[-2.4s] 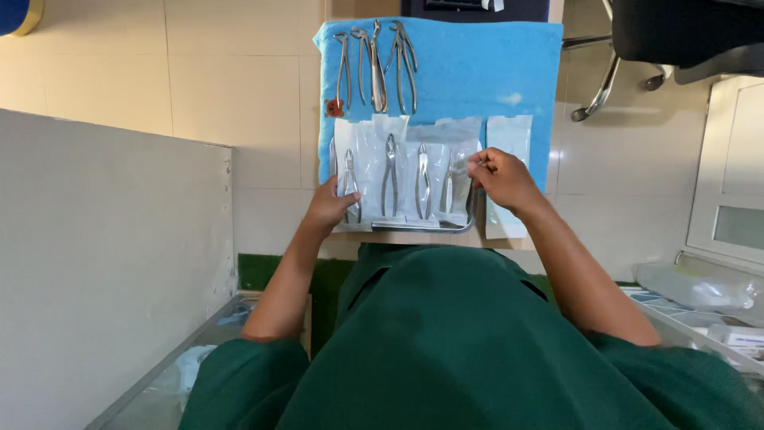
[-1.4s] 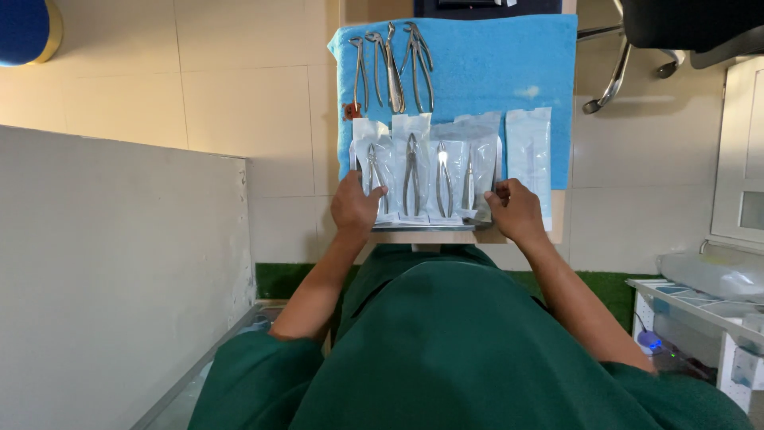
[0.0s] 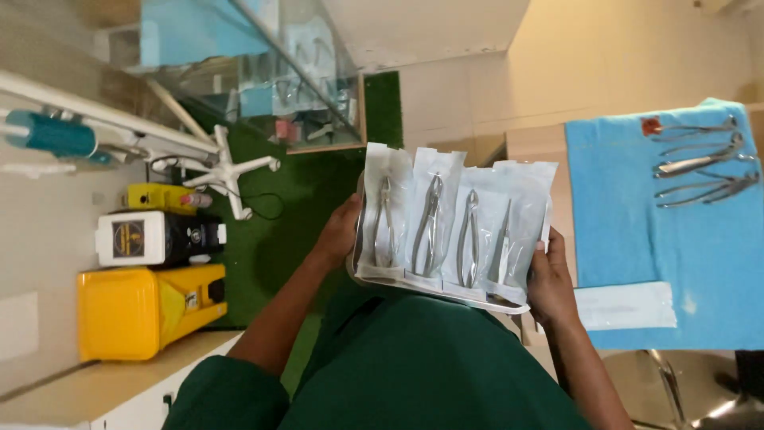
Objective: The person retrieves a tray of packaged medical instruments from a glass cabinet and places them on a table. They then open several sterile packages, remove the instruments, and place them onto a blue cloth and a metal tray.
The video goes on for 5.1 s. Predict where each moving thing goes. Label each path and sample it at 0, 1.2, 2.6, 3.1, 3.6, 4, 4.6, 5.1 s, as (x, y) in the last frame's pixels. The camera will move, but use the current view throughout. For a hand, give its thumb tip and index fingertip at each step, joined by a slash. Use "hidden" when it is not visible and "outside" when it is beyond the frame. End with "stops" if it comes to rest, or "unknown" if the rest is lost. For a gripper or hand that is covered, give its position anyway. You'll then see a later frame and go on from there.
steel instrument tray: (449, 239) (181, 292) outside outside (40, 130) (68, 167) (147, 210) (175, 213)
pouched curved forceps: (384, 217) (124, 301) outside outside outside outside (78, 201) (113, 206)
pouched long straight forceps: (431, 221) (166, 282) outside outside (10, 108) (43, 148) (130, 194) (160, 198)
pouched dark forceps: (470, 233) (202, 273) outside outside (51, 106) (86, 144) (172, 197) (201, 201)
pouched dental elevator: (513, 236) (229, 258) outside (21, 63) (78, 100) (116, 136) (207, 192) (234, 191)
glass cabinet door with blue signs: (298, 66) (298, 66) outside outside outside outside (344, 24) (441, 109)
left hand: (356, 199)/(375, 204) (129, 244)/(153, 229) outside outside outside outside (97, 169)/(120, 153) (146, 190)/(167, 177)
right hand: (540, 242)/(534, 225) (205, 213)/(212, 211) outside unknown

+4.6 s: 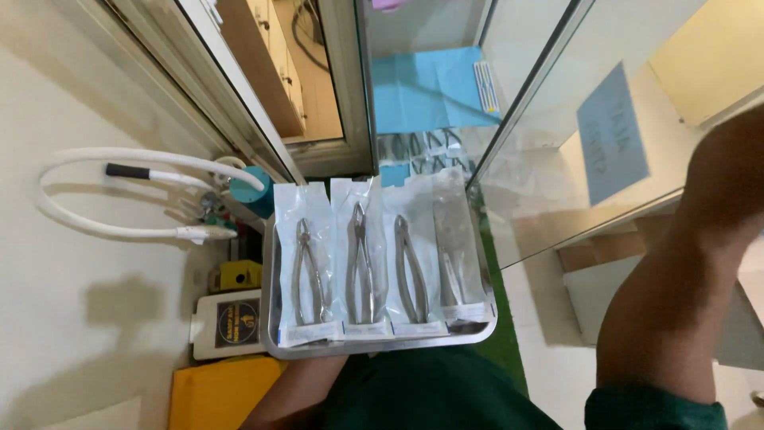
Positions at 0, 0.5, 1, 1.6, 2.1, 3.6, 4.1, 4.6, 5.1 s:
steel instrument tray: (377, 275) (381, 280) (392, 267) (393, 255) (402, 249) (402, 245) (410, 248) stops
pouched curved forceps: (306, 265) (315, 275) (349, 266) (359, 252) (369, 248) (375, 245) (386, 248) stops
pouched long straight forceps: (361, 258) (365, 265) (382, 258) (385, 247) (395, 242) (397, 239) (406, 244) stops
pouched dark forceps: (409, 260) (411, 266) (413, 256) (408, 247) (417, 242) (416, 237) (423, 245) stops
pouched dental elevator: (456, 253) (452, 257) (440, 249) (430, 241) (433, 234) (433, 231) (440, 239) (443, 239) (445, 245)
glass cabinet door with blue signs: (560, 116) (619, 178) (484, 183) stops
left hand: (337, 231)/(357, 217) (353, 257)/(371, 245) (361, 263)/(375, 255) (358, 262)/(371, 254) (365, 265)/(377, 258) (363, 239)/(375, 235) (364, 241)/(377, 238) (369, 241)/(373, 240) (371, 243)/(373, 242)

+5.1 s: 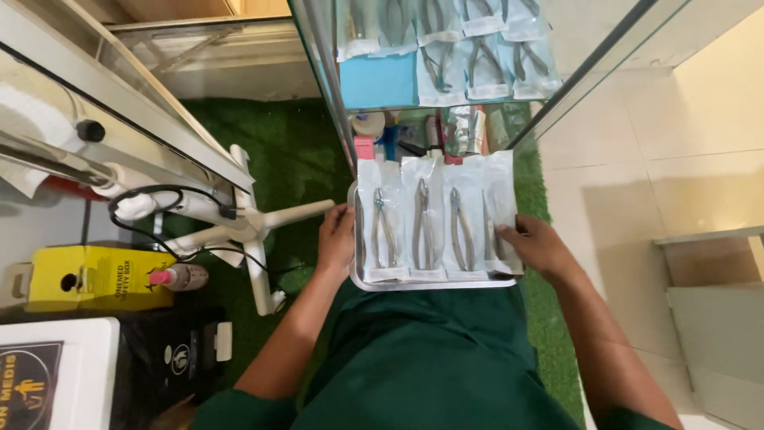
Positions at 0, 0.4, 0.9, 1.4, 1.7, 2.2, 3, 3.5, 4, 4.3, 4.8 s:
steel instrument tray: (433, 229) (444, 214) (437, 219) (442, 233) (443, 231) (435, 248) stops
pouched curved forceps: (382, 222) (393, 200) (384, 212) (391, 226) (386, 220) (384, 239) stops
pouched long straight forceps: (424, 219) (436, 198) (433, 200) (435, 213) (434, 210) (426, 224) stops
pouched dark forceps: (462, 222) (477, 204) (471, 201) (472, 215) (474, 213) (471, 245) stops
pouched dental elevator: (500, 215) (517, 198) (505, 199) (508, 209) (511, 210) (526, 194) (417, 74) (383, 60) (429, 76) (414, 89) (357, 44)
left hand: (351, 208)/(355, 205) (358, 192)/(363, 186) (351, 210)/(350, 203) (359, 229)/(359, 222) (351, 220)/(352, 214) (332, 157)/(336, 155) (416, 134)/(415, 120) (380, 114)/(381, 105) (377, 65)/(375, 56) (358, 37)/(362, 37) (353, 37)/(363, 44)
right hand: (500, 228)/(502, 231) (518, 213)/(521, 223) (506, 219)/(519, 230) (511, 233)/(530, 241) (513, 233)/(527, 234) (538, 219)/(546, 219) (432, 112)/(432, 110) (387, 120)/(395, 95) (432, 123)/(442, 103) (419, 130)/(431, 109) (354, 91)/(363, 80)

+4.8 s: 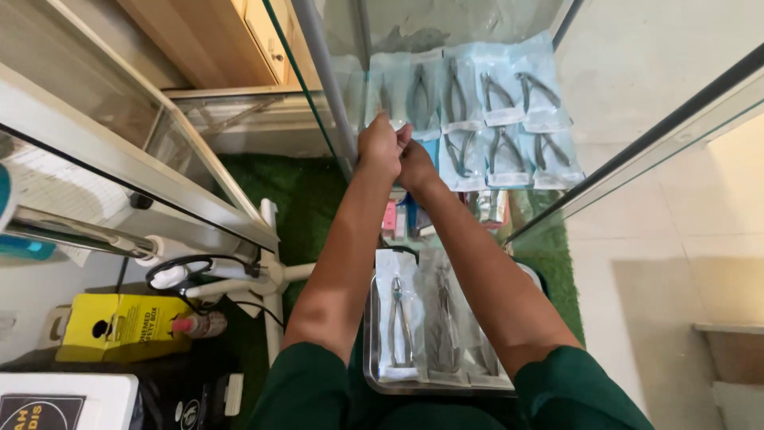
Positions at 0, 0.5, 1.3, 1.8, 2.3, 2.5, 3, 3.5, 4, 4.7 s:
pouched long straight forceps: (444, 317) (444, 317) (444, 317) (439, 305) (447, 277) (453, 251) (471, 194) (439, 170) (433, 153) (429, 148)
pouched dental elevator: (384, 119) (374, 154) (380, 152) stops
left hand: (381, 111)/(390, 116) (385, 195)/(388, 182) (401, 199)/(391, 168) (437, 249)/(431, 240) (442, 218)/(437, 216) (436, 184)/(431, 184) (420, 125)/(421, 124) (407, 110)/(408, 112) (409, 120)/(412, 121) (418, 130)/(442, 117)
right hand: (379, 159)/(388, 148) (382, 165)/(392, 163) (406, 125)/(408, 116) (455, 272)/(470, 273) (444, 298)/(441, 293) (459, 278)/(451, 269) (475, 215)/(469, 212) (438, 185)/(436, 188) (420, 193)/(433, 160) (435, 179)/(424, 161)

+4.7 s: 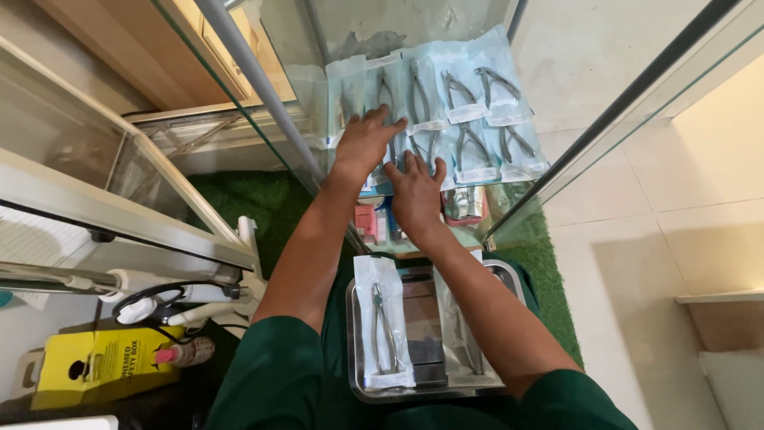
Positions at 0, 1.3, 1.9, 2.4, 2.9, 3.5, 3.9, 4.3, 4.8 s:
pouched dark forceps: (463, 334) (461, 307) (457, 301) (450, 265) (449, 265) (449, 252) (499, 228) (467, 238) (553, 47)
left hand: (383, 137)/(406, 122) (458, 311)/(433, 285) (464, 303)/(454, 292) (458, 271)/(458, 268) (451, 240)/(455, 238) (423, 201)/(435, 213) (390, 248)/(376, 217) (450, 272)/(447, 258) (548, 108)/(528, 107)
right hand: (403, 184)/(390, 168) (465, 324)/(487, 292) (463, 329)/(472, 288) (460, 314)/(456, 299) (455, 310)/(447, 294) (467, 306)/(464, 304) (496, 284)/(490, 274) (477, 296)/(469, 284) (506, 248)/(582, 192)

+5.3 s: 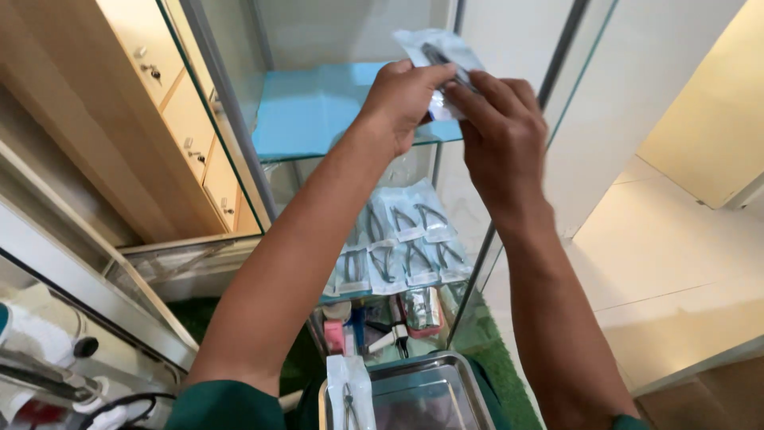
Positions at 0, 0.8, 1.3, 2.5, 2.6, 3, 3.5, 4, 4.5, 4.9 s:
pouched curved forceps: (349, 397) (349, 397) (349, 397) hidden hidden (362, 385) (368, 380) (409, 252) (408, 68) (383, 80)
pouched dark forceps: (442, 69) (423, 78) (433, 78) (444, 80) (444, 80) (444, 80) (444, 80) (444, 80) (439, 84) (437, 86)
left hand: (450, 63)/(450, 75) (407, 124)/(393, 116) (409, 122)/(394, 115) (355, 360)/(357, 350) (353, 358)/(357, 344) (359, 375)/(353, 369) (373, 342)/(369, 343) (383, 156)/(379, 154) (397, 78)/(394, 91) (392, 80)/(373, 90)
right hand: (460, 112)/(451, 85) (450, 99)/(435, 86) (463, 121)/(443, 106) (433, 181)/(442, 148) (427, 198)/(434, 171) (382, 364)/(388, 359) unknown

